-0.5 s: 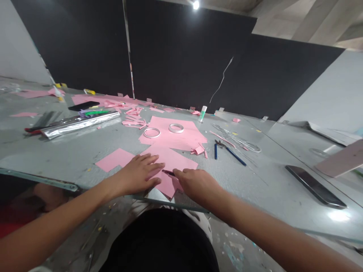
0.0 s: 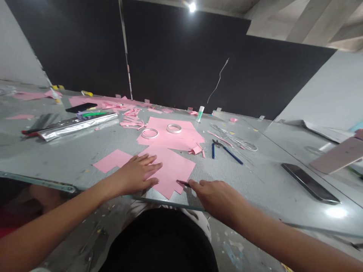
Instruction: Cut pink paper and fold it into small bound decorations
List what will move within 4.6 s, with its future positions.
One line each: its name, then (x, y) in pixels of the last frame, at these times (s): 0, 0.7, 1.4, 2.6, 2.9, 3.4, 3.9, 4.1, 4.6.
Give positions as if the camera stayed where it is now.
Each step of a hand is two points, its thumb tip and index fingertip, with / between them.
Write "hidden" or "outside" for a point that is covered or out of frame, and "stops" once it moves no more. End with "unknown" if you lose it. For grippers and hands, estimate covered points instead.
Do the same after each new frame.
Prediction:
dark craft knife: (185, 184) (186, 167) (184, 152) (171, 151) (172, 153) (171, 154) (172, 156) (177, 159) (210, 170)
pink paper sheet: (170, 169) (178, 165) (162, 182) (152, 179) (152, 179) (156, 183) stops
long L-shaped pink paper offcut: (116, 160) (119, 156) (106, 147) stops
left hand: (158, 181)/(161, 165) (153, 179)/(157, 158) (163, 170)/(163, 165) (167, 160)/(171, 153) stops
right hand: (206, 193)/(190, 185) (188, 172)/(186, 166) (190, 156)/(186, 155) (177, 160)/(170, 152) (179, 158)/(173, 155) (177, 161)/(170, 153) (182, 163)/(173, 155) (188, 165)/(177, 157) (217, 176)/(207, 170)

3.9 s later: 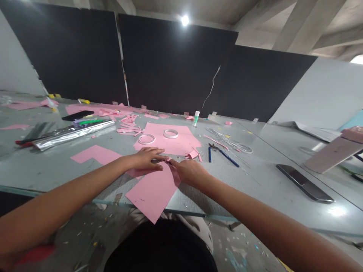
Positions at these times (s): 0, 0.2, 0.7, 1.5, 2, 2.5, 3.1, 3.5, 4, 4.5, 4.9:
dark craft knife: (169, 162) (174, 164) (206, 174) (194, 160) (222, 162) (239, 172) (239, 172) (239, 172) (231, 167) (225, 164) (222, 165)
pink paper sheet: (154, 190) (156, 189) (157, 189) (164, 194) (165, 145) (172, 123) (178, 130) (174, 126) (178, 151) (170, 169) (177, 179)
narrow pink paper strip: hidden hidden (179, 161) (167, 170) hidden hidden hidden hidden hidden hidden hidden
left hand: (163, 169)/(169, 159) (164, 169)/(168, 159) (164, 169)/(168, 157) (168, 185)/(177, 165) (160, 139)/(159, 122) (166, 121)/(168, 120) (179, 133)/(175, 131) (175, 129)/(174, 126) (179, 149)/(177, 147) (178, 163)/(186, 158) (183, 187)/(190, 180)
right hand: (180, 169)/(171, 160) (186, 171)/(175, 162) (215, 180)/(204, 174) (199, 166)/(192, 161) (228, 166)/(225, 164) (188, 129)/(192, 120) (186, 139)/(189, 126) (196, 135)/(190, 126) (193, 137)/(193, 129) (224, 170)/(225, 164) (229, 174)/(219, 164)

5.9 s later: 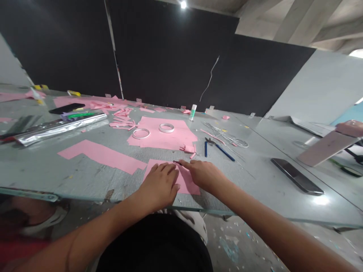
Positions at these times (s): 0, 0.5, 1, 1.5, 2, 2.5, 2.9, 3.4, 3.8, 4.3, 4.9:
dark craft knife: (178, 163) (187, 168) (195, 173) (219, 190) (197, 164) (191, 170) (214, 164) (184, 184) (181, 183) (177, 189) (175, 181)
pink paper sheet: (174, 177) (177, 177) (184, 182) (184, 182) (183, 182) (180, 193) (180, 185) (184, 183) (184, 183) (183, 182) (181, 173)
pink paper triangle: hidden hidden hidden (199, 171) (199, 171) (194, 178) (203, 160) (206, 163) (206, 163) hidden hidden
left hand: (179, 185)/(179, 172) (182, 184)/(178, 175) (180, 181)/(179, 175) (179, 181)/(180, 174) (182, 187)/(186, 183) (177, 180)/(183, 179) (177, 187)/(180, 184) (176, 173)/(180, 170) (173, 175)/(180, 170) (176, 168)/(179, 168) (173, 170)/(178, 165)
right hand: (194, 170)/(179, 161) (201, 177)/(187, 166) (214, 183)/(195, 169) (253, 210)/(219, 186) (200, 170)/(194, 162) (196, 177)/(191, 173) (224, 174)/(216, 169) (195, 192)/(181, 182) (192, 191)/(179, 179) (190, 195)/(177, 185) (187, 188)/(176, 178)

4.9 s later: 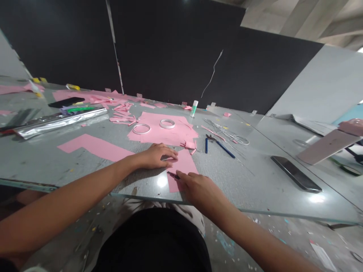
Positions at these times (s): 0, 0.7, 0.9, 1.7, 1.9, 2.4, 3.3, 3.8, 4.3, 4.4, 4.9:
dark craft knife: (175, 176) (181, 178) (190, 181) (224, 171) (234, 176) (234, 176) (234, 176) (221, 165) (185, 162) (179, 163) (181, 164)
pink paper sheet: (181, 169) (182, 170) (183, 170) (185, 168) (185, 167) (184, 160) (176, 174) (170, 182) (164, 182) stops
pink paper wedge: hidden hidden hidden (184, 183) (184, 183) (185, 186) (214, 185) stops
left hand: (173, 165)/(178, 161) (174, 167)/(179, 164) (173, 166)/(179, 166) (177, 171)/(178, 163) (177, 171)/(178, 162) (174, 160)/(176, 159) (165, 151)/(169, 147) (162, 176)/(167, 183) (169, 186)/(177, 177) stops
right hand: (186, 184)/(176, 174) (192, 186)/(182, 178) (203, 188)/(190, 179) (231, 173)/(225, 170) (213, 180)/(207, 168) (186, 208)/(180, 197) (177, 171)/(185, 163) (223, 166)/(223, 164) (187, 164)/(182, 162) (182, 165)/(178, 163) (190, 170)/(184, 168)

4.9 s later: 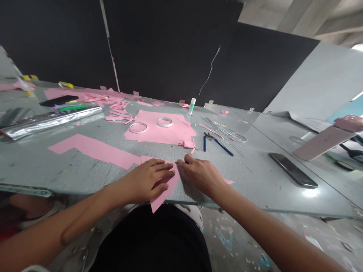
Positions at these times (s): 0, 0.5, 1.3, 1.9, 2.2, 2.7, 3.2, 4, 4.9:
dark craft knife: (179, 163) (206, 159) (212, 158) (186, 160) (178, 166) (178, 165) (190, 168) (222, 158) (233, 157)
pink paper sheet: (163, 182) (173, 182) (179, 178) (180, 191) (179, 193) (180, 192) (183, 190) (184, 180) (172, 190)
left hand: (167, 185)/(176, 176) (171, 175)/(175, 168) (176, 179)/(178, 177) (174, 190)/(182, 178) (173, 189)/(182, 177) (174, 189)/(181, 177) (174, 188)/(182, 177) (178, 185)/(183, 180) (157, 187)/(175, 190)
right hand: (188, 169)/(181, 167) (215, 164)/(205, 158) (209, 160)/(212, 154) (191, 164)/(183, 158) (184, 169)/(179, 166) (186, 168)/(178, 166) (201, 171)/(190, 168) (228, 159)/(220, 157) (199, 162)/(200, 164)

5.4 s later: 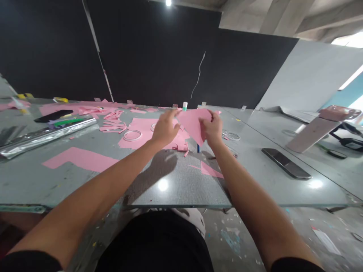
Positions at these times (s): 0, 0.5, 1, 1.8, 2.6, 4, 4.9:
pink paper sheet: (195, 123) (199, 123) (183, 135) (172, 152) (171, 155) (160, 160) (165, 144)
small folded pink paper decoration: (181, 147) (182, 143) (158, 124) (168, 138) stops
left hand: (179, 124)/(182, 113) (184, 145)/(184, 141) (160, 120)/(159, 118) (172, 131)/(170, 133) (171, 128)/(168, 127) (171, 130)/(167, 131) (171, 132)/(169, 134)
right hand: (199, 118)/(201, 113) (209, 119)/(207, 119) (189, 126)/(194, 132) (173, 140)/(180, 144) (170, 139)/(177, 146) (171, 138)/(168, 139) (172, 135)/(172, 138)

